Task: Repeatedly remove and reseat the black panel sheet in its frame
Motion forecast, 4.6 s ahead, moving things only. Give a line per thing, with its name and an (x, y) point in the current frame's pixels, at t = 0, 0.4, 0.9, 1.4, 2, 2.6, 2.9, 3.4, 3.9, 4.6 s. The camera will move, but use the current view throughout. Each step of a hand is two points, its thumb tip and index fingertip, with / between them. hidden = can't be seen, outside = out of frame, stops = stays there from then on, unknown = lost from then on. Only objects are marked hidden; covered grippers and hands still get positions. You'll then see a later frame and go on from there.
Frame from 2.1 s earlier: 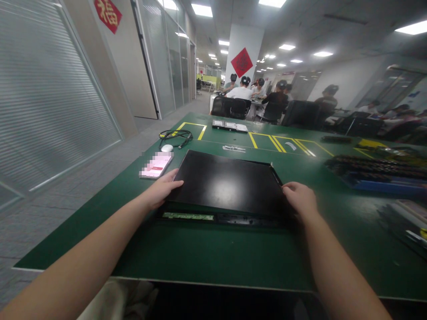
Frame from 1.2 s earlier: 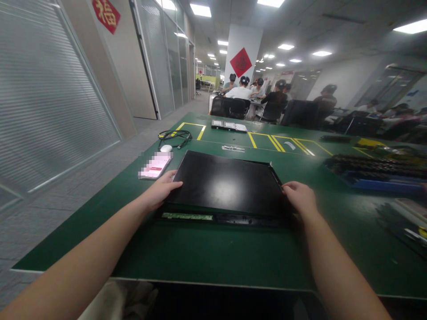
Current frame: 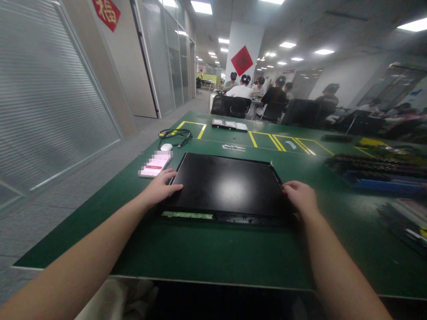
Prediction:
left hand: (183, 185)/(182, 176) (184, 187)/(182, 179) (184, 187)/(182, 180) (185, 188)/(182, 180) (186, 193)/(183, 178) (178, 205)/(183, 183) (176, 208)/(184, 184) (177, 208)/(187, 186) (178, 207)/(187, 190) (176, 208)/(187, 190)

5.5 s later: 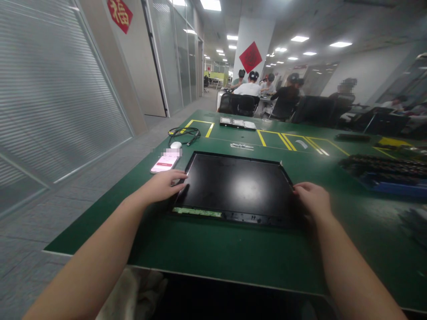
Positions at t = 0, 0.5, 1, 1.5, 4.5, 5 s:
left hand: (188, 186)/(189, 180) (179, 185)/(187, 179) (179, 185)/(187, 180) (181, 185)/(187, 180) stops

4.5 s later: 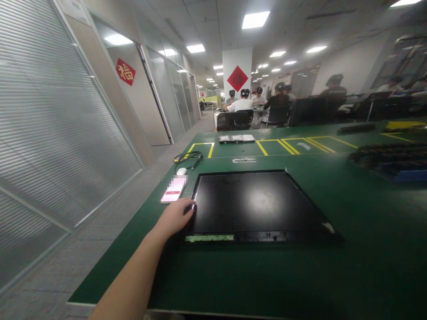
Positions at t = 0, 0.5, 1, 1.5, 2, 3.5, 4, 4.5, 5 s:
left hand: (193, 208)/(197, 206) (193, 209)/(197, 205) (193, 208)/(196, 199) (191, 206)/(196, 195) (193, 199)/(189, 186) (194, 204)/(192, 194) (195, 205)/(193, 197) stops

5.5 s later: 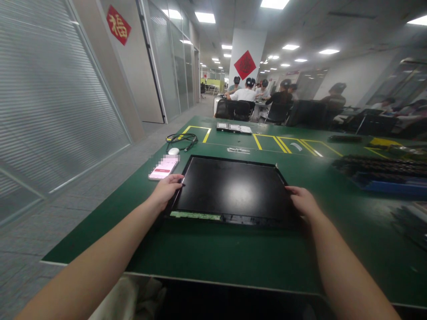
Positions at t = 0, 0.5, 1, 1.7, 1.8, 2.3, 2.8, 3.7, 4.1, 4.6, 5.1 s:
black panel sheet: (235, 187) (235, 184) (234, 184) (235, 185) (235, 186) (235, 186) (235, 184) (242, 177) (249, 178) (280, 178) (307, 178)
left hand: (183, 187)/(184, 178) (184, 180)/(179, 173) (187, 179)/(185, 171) (184, 186)/(190, 178) (183, 186)/(189, 178) (193, 183)/(189, 180) (194, 185)/(188, 177) (188, 177)/(184, 173) (186, 173)/(189, 172) (193, 192)/(195, 184) (193, 193)/(195, 187)
right hand: (288, 197)/(282, 188) (288, 198)/(282, 188) (288, 197)/(282, 189) (288, 197)/(282, 189) (288, 197)/(281, 189) (287, 197)/(282, 189) (288, 194)/(283, 187) (299, 181)/(296, 180) (309, 186)/(313, 184) unknown

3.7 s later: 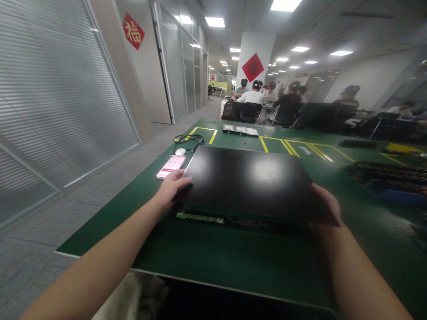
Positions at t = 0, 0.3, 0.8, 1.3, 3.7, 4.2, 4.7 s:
black panel sheet: (248, 180) (255, 181) (287, 182) (316, 183) (291, 169) (254, 175) (228, 172)
left hand: (194, 178)/(191, 174) (193, 174)/(195, 173) (199, 193)/(200, 185) (198, 194)/(200, 187) (193, 175)/(195, 172) (179, 166)/(191, 166) (172, 166)/(177, 155)
right hand: (308, 187)/(304, 185) (319, 192)/(323, 190) unknown

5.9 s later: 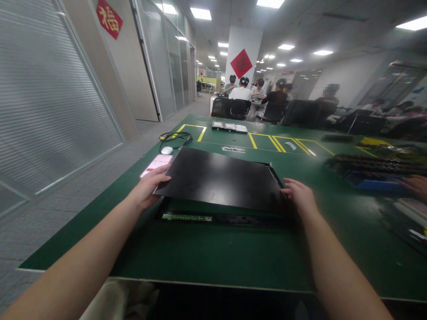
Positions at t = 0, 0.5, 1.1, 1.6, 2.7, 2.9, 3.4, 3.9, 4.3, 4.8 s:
left hand: (173, 179)/(178, 166) (175, 179)/(179, 168) (180, 184)/(184, 169) (179, 183)/(182, 170) (182, 185)/(185, 171) (182, 185)/(185, 171) (182, 185)/(186, 171) (183, 185)/(185, 173) stops

